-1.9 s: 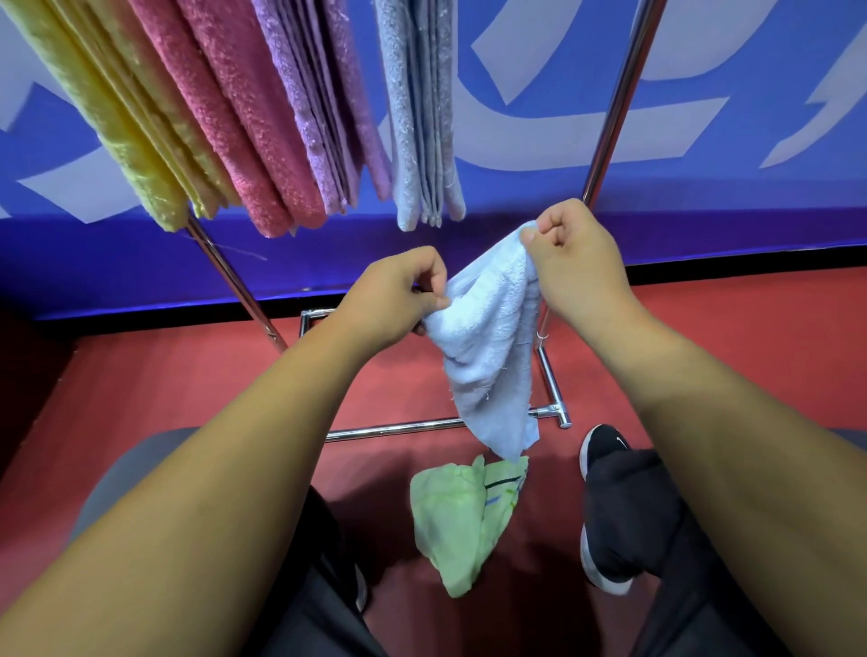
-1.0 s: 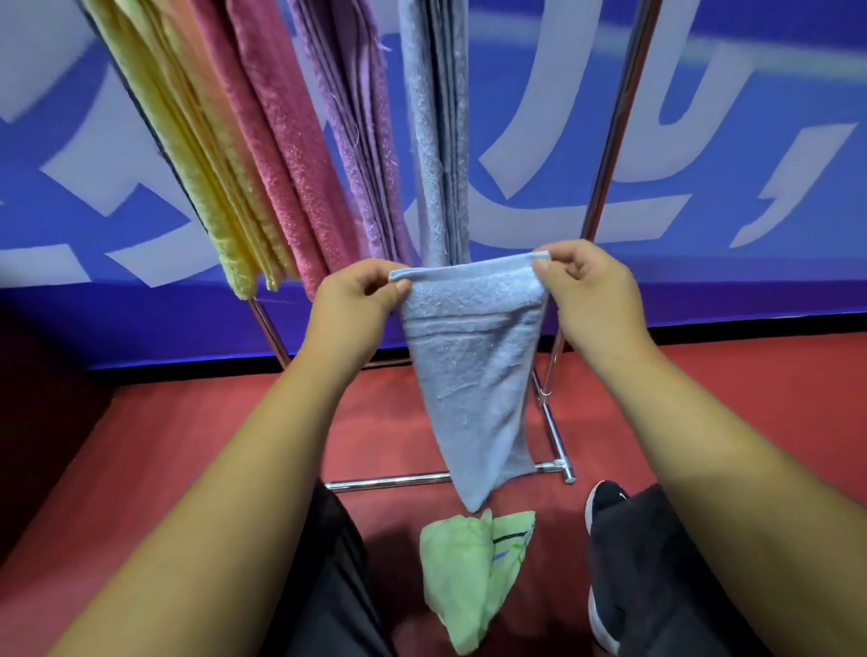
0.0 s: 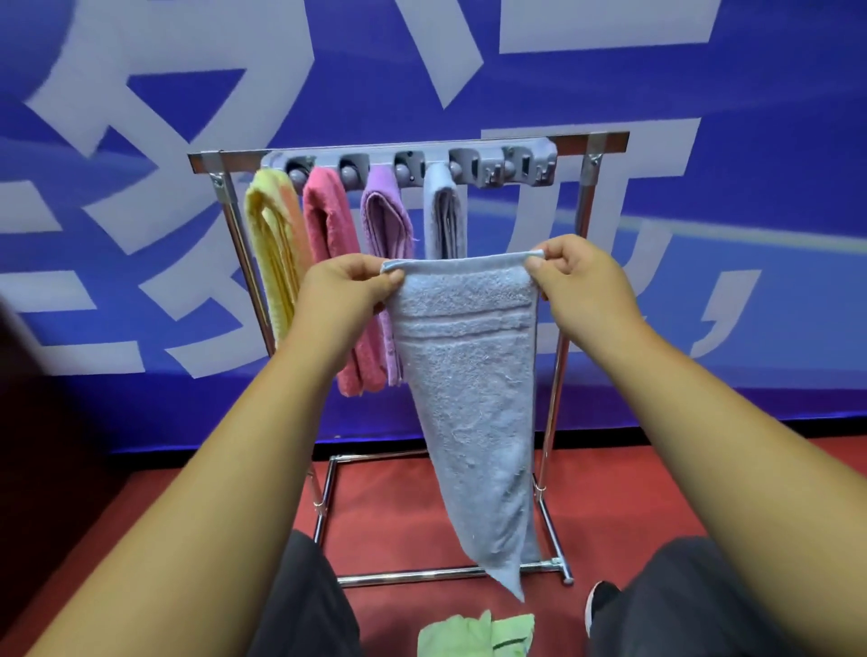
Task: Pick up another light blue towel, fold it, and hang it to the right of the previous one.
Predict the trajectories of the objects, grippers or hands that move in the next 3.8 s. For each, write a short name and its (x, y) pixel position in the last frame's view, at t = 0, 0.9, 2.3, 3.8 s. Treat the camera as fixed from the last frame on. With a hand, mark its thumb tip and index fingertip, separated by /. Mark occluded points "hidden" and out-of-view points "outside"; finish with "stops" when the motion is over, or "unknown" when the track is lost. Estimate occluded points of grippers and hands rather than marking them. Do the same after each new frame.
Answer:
light blue towel: (474, 400) (460, 426) stops
left hand: (399, 279)/(400, 277) (403, 338)/(408, 347) (466, 375)/(461, 361) (446, 357)/(458, 374)
right hand: (533, 256)/(530, 264) (515, 333)/(511, 339) (471, 374)/(472, 366) (478, 380)/(477, 381)

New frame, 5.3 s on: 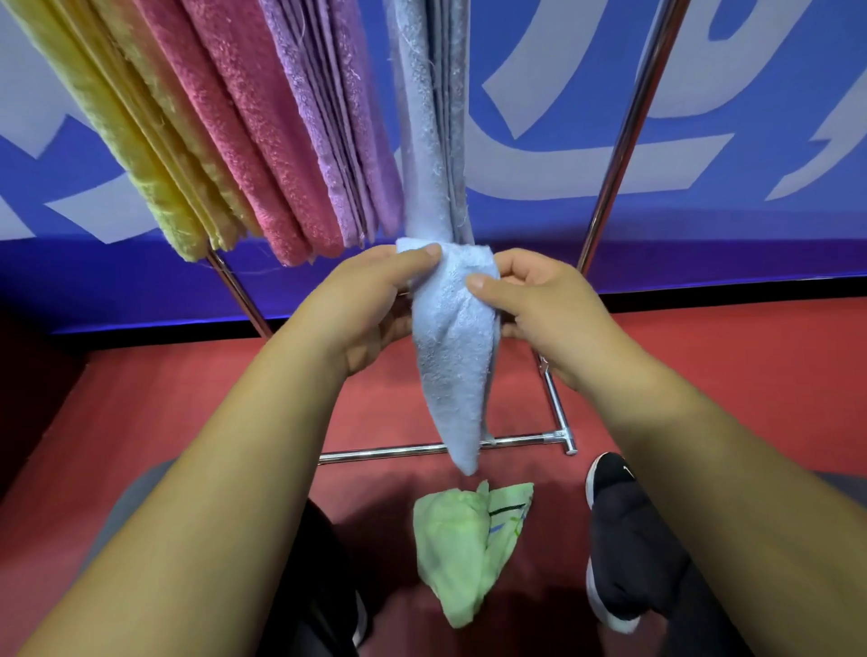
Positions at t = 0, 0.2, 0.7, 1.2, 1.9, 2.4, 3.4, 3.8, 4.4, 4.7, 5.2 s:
light blue towel: (454, 345) (492, 337) (509, 351) (469, 362) (513, 365) (488, 346) (504, 370) (523, 342) (658, 54) outside outside
left hand: (438, 259)/(450, 260) (473, 321)/(478, 284) (494, 280)/(497, 276) (453, 272)/(457, 281) (509, 299)/(513, 283) (453, 279)/(422, 274) (479, 297)/(483, 309) (504, 254)/(509, 269) outside outside outside
right hand: (474, 286)/(472, 285) (511, 257)/(500, 256) (541, 239)/(534, 268) (487, 283)/(489, 288) (541, 254)/(529, 257) (506, 274)/(504, 240) (537, 284)/(522, 261) (556, 269)/(551, 273) outside outside outside

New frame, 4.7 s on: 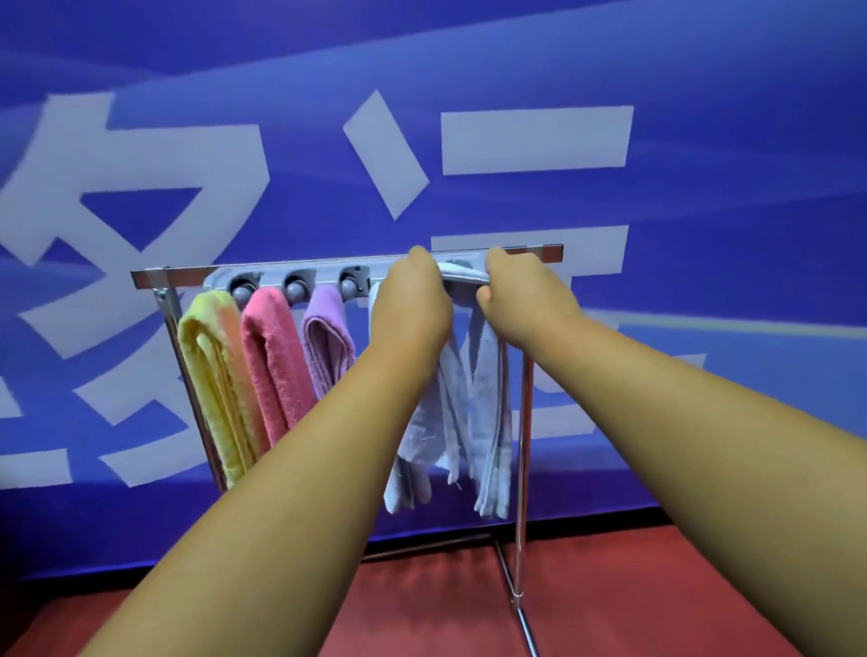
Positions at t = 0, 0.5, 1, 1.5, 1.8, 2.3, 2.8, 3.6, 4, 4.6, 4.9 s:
light blue towel: (477, 386) (476, 372) (449, 387) (460, 371) (451, 360) (447, 364) (451, 372) (454, 374) (448, 372) (456, 368) (448, 362)
left hand: (420, 282)/(425, 278) (407, 287)/(421, 288) (426, 312)/(441, 315) (427, 342)/(427, 334) (436, 402)/(431, 410) (437, 431)/(442, 435) (415, 435)/(418, 438) (420, 451)/(411, 445) (441, 460)/(438, 453) (424, 463)/(423, 467) (429, 467)/(430, 473)
right hand: (494, 279)/(498, 275) (477, 276)/(475, 272) (465, 306)/(467, 301) (472, 387)/(475, 393) (469, 418)/(474, 426) (459, 441)/(455, 440) (480, 444)/(488, 458) (493, 444)/(499, 457) (464, 452)/(470, 467) (495, 450)/(499, 462) (470, 453)/(471, 468)

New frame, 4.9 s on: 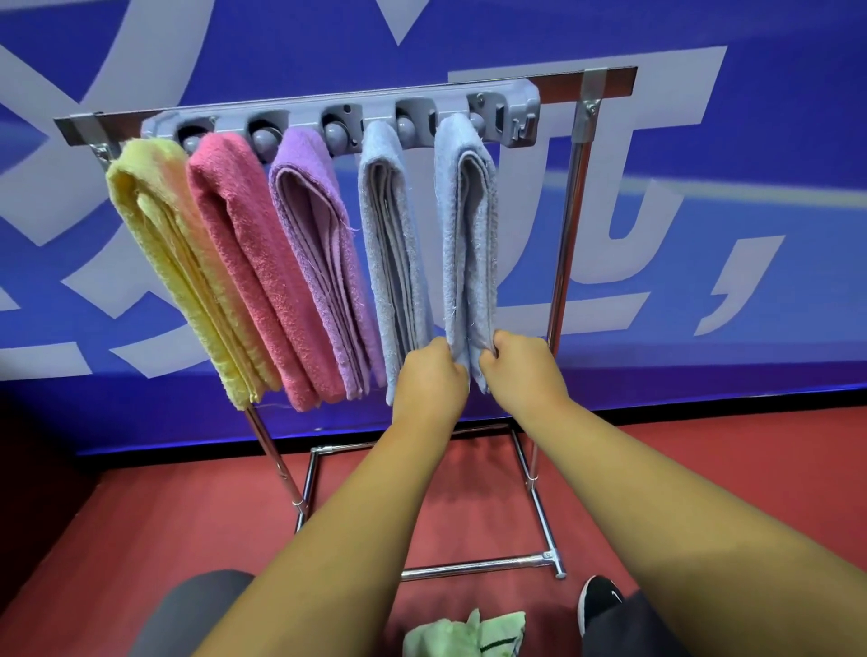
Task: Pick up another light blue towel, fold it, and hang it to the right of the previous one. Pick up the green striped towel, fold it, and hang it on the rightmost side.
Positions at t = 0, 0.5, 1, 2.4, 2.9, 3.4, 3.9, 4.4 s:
light blue towel: (467, 244) (432, 398) stops
green striped towel: (465, 637) (465, 637) (465, 637) (469, 632) (451, 620) (427, 590) outside outside
left hand: (444, 365)/(445, 372) (442, 406)/(444, 398) (430, 497)/(435, 507) (477, 623)/(472, 632) (462, 609)/(461, 610) (446, 530)/(432, 532) (406, 451)/(393, 459) (388, 469)/(373, 477)
right hand: (492, 350)/(493, 367) (495, 390)/(484, 373) (482, 484)/(479, 496) (506, 651)/(497, 614) (467, 637)/(475, 634) (472, 552)/(477, 541) (459, 444)/(459, 442) (461, 442)/(461, 449)

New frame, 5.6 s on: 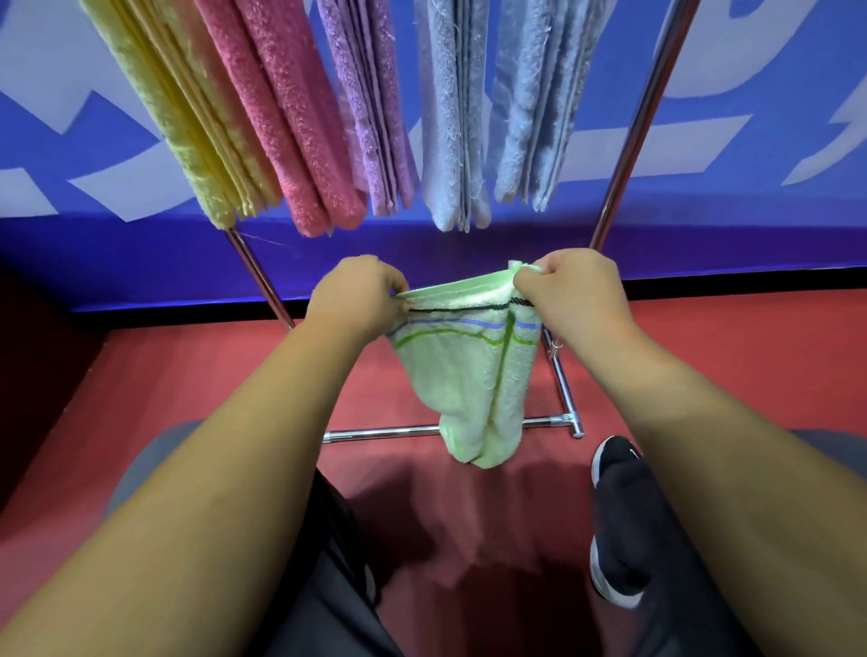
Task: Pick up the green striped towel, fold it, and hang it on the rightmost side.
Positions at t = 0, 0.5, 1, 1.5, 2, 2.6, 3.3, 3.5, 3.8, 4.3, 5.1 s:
green striped towel: (474, 363) (469, 368) (455, 375) (472, 380) (465, 377) (473, 368) (491, 337) (487, 320) (488, 302) (474, 324) (495, 293)
left hand: (405, 306)/(407, 301) (411, 267)/(420, 277) (447, 302)/(458, 277) (463, 317)/(477, 301) (475, 301)/(487, 289) (477, 289)/(468, 284) (451, 256)/(451, 250) (432, 232)/(433, 227) (424, 201)/(429, 193) (407, 183)/(411, 165) (422, 199)/(427, 188)
right hand: (531, 277)/(552, 300) (463, 339)/(456, 343) (480, 313)/(484, 301) (490, 308)/(500, 307) (481, 306)/(518, 307) (482, 302)/(494, 308) (568, 278)/(541, 277) (543, 251)/(540, 247) (565, 204)/(563, 208) (572, 172)/(565, 183) (581, 172)/(575, 211)

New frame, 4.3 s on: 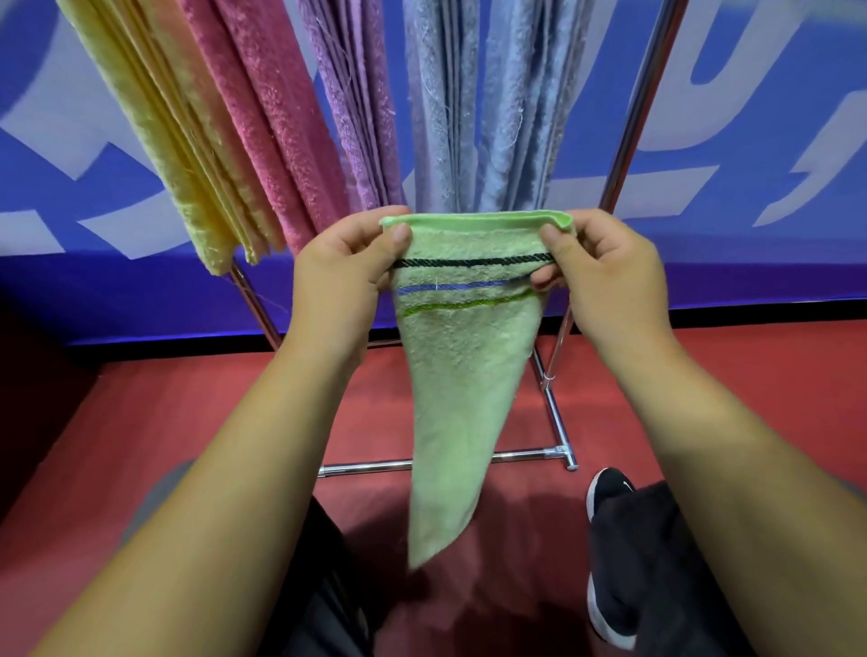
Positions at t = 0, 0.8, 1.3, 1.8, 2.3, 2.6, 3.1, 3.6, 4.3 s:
green striped towel: (465, 366) (485, 336) (490, 359) (479, 333) (486, 338) (484, 341) (480, 372) (499, 370) (486, 372)
left hand: (402, 237)/(406, 222) (416, 250)/(420, 239) (416, 253)/(420, 251) (418, 246)/(419, 236) (422, 247)/(421, 241) (433, 242)/(430, 242) (473, 251)/(473, 251) (477, 270)/(490, 239) (467, 273)/(450, 269)
right hand: (551, 228)/(545, 237) (559, 228)/(556, 261) (547, 232)/(551, 267) (551, 225)/(535, 246) (562, 228)/(555, 241) (550, 232)/(538, 244) (507, 250)/(490, 246) (497, 281)/(482, 243) (512, 264)/(497, 263)

